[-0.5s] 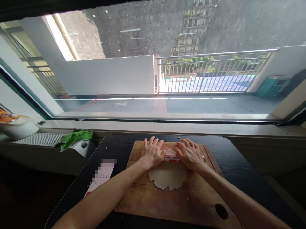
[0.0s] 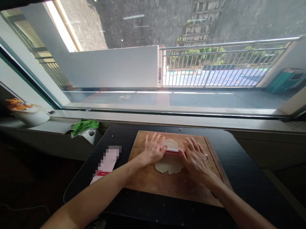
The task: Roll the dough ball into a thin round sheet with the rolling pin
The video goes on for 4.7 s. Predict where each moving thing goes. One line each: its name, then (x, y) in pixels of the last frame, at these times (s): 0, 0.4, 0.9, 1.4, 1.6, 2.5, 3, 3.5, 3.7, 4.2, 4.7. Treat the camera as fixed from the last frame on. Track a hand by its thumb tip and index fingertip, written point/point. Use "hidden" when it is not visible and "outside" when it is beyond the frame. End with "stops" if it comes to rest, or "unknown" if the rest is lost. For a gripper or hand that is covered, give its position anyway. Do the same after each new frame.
wooden rolling pin with red and white label: (175, 151) (173, 153) (174, 151) (173, 149) (175, 161) (173, 153) (173, 150) (173, 152) (175, 155) (174, 150) (174, 147)
left hand: (166, 143)/(164, 136) (162, 136)/(159, 131) (163, 132)/(159, 125) (162, 137)/(159, 130) (162, 150)/(161, 140) (162, 143)/(161, 134) (161, 142)/(162, 132) (161, 141)/(161, 132) (163, 146)/(163, 135) (163, 140)/(162, 131) (167, 145)/(167, 135)
right hand: (180, 148)/(182, 141) (181, 148)/(184, 141) (177, 134)/(180, 129) (174, 136)/(178, 130) (174, 149)/(177, 139) (175, 141)/(177, 135) (174, 137)/(176, 132) (175, 139)/(177, 133) (175, 141)/(177, 134) (176, 137)/(176, 131) (178, 131)/(180, 128)

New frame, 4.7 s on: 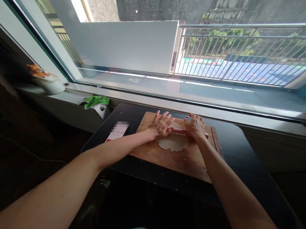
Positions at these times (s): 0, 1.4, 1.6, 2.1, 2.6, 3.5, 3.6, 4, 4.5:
wooden rolling pin with red and white label: (179, 131) (183, 129) (182, 126) (181, 124) (182, 121) (205, 129) (205, 129) (204, 129) (183, 136)
flat round sheet of dough: (173, 138) (173, 138) (173, 138) (173, 138) (173, 138) (173, 134) (173, 134) (176, 146) (171, 147)
left hand: (173, 128)/(175, 119) (174, 120)/(172, 112) (173, 113)/(169, 108) (172, 109)/(169, 104) (170, 103)/(168, 101) (161, 130)/(161, 127) (162, 130)/(163, 128) (170, 136)/(175, 134) (162, 108)/(163, 109)
right hand: (186, 117)/(189, 115) (188, 119)/(190, 115) (189, 113)/(193, 111) (190, 113)/(193, 110) (193, 108)/(194, 108) (216, 129)/(214, 134) (216, 129)/(213, 134) (216, 129)/(214, 134) (198, 135)/(196, 142)

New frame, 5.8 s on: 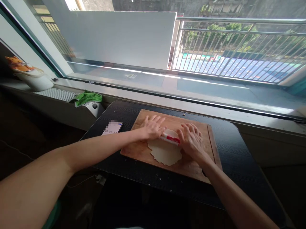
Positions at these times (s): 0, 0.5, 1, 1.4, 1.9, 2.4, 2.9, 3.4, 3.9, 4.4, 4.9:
wooden rolling pin with red and white label: (172, 139) (172, 135) (171, 137) (173, 130) (172, 130) (172, 132) (173, 135) (173, 136) (174, 136) (174, 131) (172, 125)
left hand: (166, 123)/(165, 116) (166, 121)/(165, 114) (164, 124)/(163, 116) (165, 114)/(163, 107) (165, 118)/(163, 110) (165, 120)/(163, 112) (164, 124)/(163, 115) (164, 124)/(163, 116) (165, 124)/(163, 116) (164, 120)/(163, 111) (163, 113)/(160, 106)
right hand: (180, 126)/(181, 122) (181, 123)/(182, 118) (180, 127)/(179, 127) (182, 119)/(184, 118) (181, 122)/(183, 117) (181, 124)/(183, 118) (182, 129)/(182, 122) (181, 128)/(180, 126) (181, 128)/(180, 125) (181, 125)/(182, 122) (180, 121)/(182, 118)

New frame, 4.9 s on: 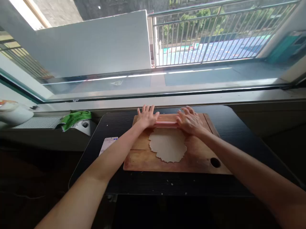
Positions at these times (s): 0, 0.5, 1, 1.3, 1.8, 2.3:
wooden rolling pin with red and white label: (170, 125) (168, 124) (167, 125) (169, 131) (179, 116) (195, 122)
left hand: (157, 115)/(153, 108) (157, 111)/(153, 105) (157, 114)/(153, 108) (159, 123)/(156, 115) (156, 127)/(157, 128) (162, 133)/(162, 131)
right hand: (177, 119)/(178, 115) (176, 115)/(177, 110) (174, 116)/(176, 112) (175, 127)/(175, 120) (189, 108)/(191, 113) (205, 119)/(204, 120)

